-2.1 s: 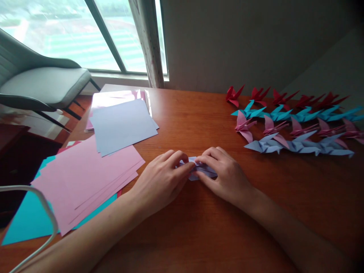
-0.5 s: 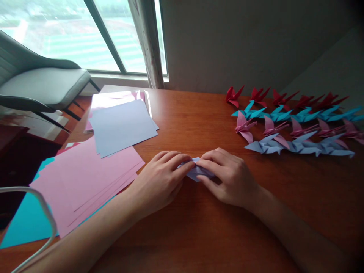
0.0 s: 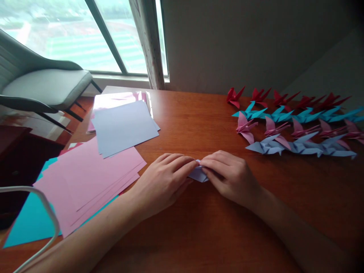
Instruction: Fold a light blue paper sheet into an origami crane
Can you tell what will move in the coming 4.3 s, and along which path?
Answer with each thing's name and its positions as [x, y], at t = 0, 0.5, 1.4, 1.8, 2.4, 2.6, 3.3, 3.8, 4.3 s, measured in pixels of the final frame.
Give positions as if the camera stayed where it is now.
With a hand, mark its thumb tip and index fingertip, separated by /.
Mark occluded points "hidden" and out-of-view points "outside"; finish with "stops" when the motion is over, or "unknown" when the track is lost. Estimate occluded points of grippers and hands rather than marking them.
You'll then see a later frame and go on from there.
folded light blue origami paper: [199, 171] [199, 174] [199, 173] [202, 172] [198, 172] [199, 171] [195, 164] stops
left hand: [190, 179]/[200, 165] [188, 171]/[194, 169] [188, 171]/[192, 167] [192, 182]/[201, 175] [193, 182]/[198, 176] [194, 183]/[198, 179] [189, 177]/[193, 172] [190, 172]/[192, 170] [189, 171]/[191, 169]
right hand: [205, 170]/[198, 168] [203, 176]/[198, 168] [207, 162]/[205, 167] [205, 162]/[206, 164] [204, 173]/[202, 176] [204, 173]/[203, 177] [202, 173]/[200, 174] [201, 169]/[198, 171] [200, 169]/[198, 172]

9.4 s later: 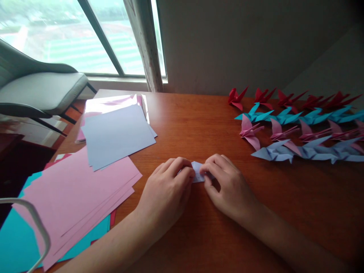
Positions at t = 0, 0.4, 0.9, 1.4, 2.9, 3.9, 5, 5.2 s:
left hand: [189, 177]/[194, 177] [186, 179]/[194, 178] [188, 179]/[195, 178] [183, 181]/[196, 176] [197, 179]/[194, 175] [184, 181]/[194, 176] [190, 190]/[201, 179] [192, 192]/[203, 178]
right hand: [209, 175]/[201, 177] [215, 175]/[203, 176] [214, 175]/[202, 175] [215, 175]/[202, 175] [204, 177]/[197, 174] [204, 178]/[199, 173] [209, 174]/[203, 166] [209, 174]/[203, 166]

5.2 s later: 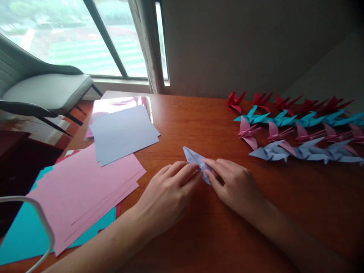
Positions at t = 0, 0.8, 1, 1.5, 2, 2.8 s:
folded light blue origami paper: [200, 166] [200, 166] [200, 166] [201, 168] [196, 167] [195, 171]
left hand: [192, 187]/[203, 175] [204, 214]/[206, 180] [207, 221]/[206, 181] [206, 207]/[204, 174] [191, 185]/[194, 164] [185, 180]/[194, 168]
right hand: [209, 171]/[203, 163] [209, 169]/[204, 164] [210, 169]/[204, 164] [212, 168]/[204, 164] [206, 181]/[199, 183] [209, 177]/[197, 173]

